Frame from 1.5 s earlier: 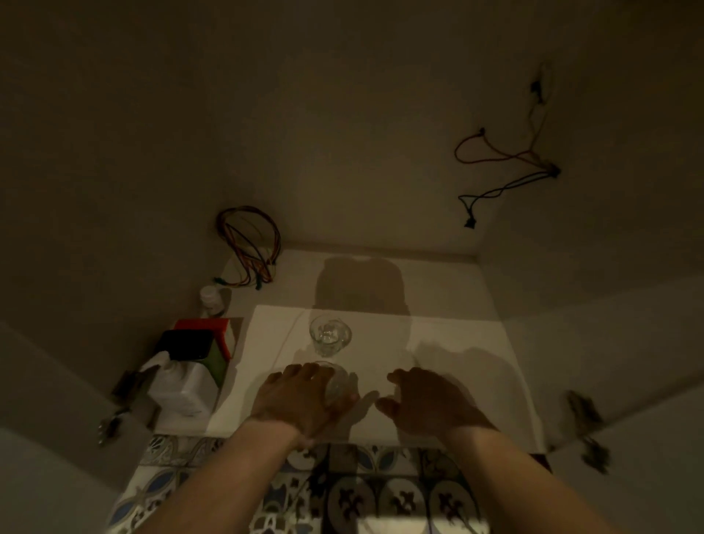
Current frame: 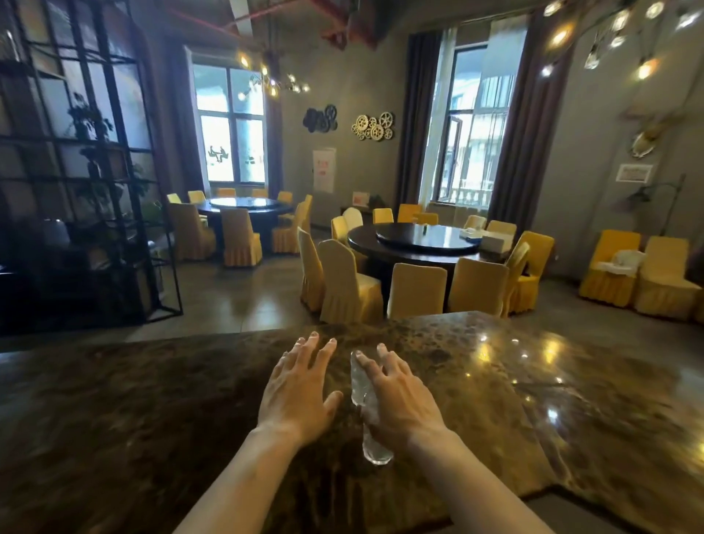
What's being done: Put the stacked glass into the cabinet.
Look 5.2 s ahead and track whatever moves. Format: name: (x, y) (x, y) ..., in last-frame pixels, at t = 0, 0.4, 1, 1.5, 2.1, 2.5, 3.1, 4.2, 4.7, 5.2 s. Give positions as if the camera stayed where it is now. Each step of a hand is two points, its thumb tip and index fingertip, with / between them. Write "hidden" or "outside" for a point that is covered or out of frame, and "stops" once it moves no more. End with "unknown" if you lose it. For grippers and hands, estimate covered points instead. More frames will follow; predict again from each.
clear textured drinking glass: (361, 378) (361, 378) (361, 378) (349, 378) (291, 469) outside outside outside outside outside
clear textured drinking glass: (376, 436) (376, 436) (376, 436) (373, 429) (375, 493) outside outside outside outside outside
left hand: (344, 388)/(334, 333) (354, 374)/(361, 327) (366, 384)/(390, 353) (355, 381)/(370, 349) (306, 492)/(319, 423) outside outside outside outside outside
right hand: (357, 403)/(358, 348) (364, 422)/(360, 364) (370, 427)/(350, 390) (378, 425)/(359, 394) (376, 510)/(355, 441) outside outside outside outside outside

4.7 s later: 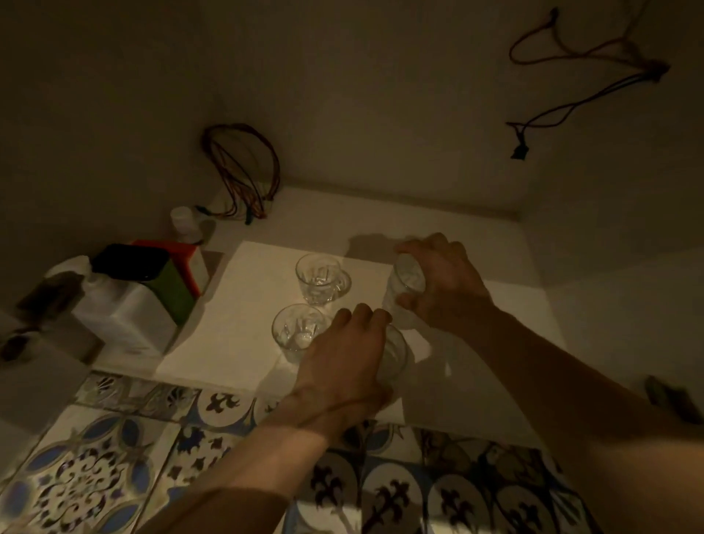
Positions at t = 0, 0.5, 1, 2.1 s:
clear textured drinking glass: (386, 353) (388, 329) stops
clear textured drinking glass: (405, 284) (385, 265) (371, 265) (377, 265)
left hand: (391, 386)/(389, 315) (393, 357)/(387, 293) (393, 353)/(388, 285) (408, 336)/(385, 276)
right hand: (400, 298)/(400, 248) (378, 282)/(374, 233) (366, 282)/(358, 234) (397, 245)/(404, 234)

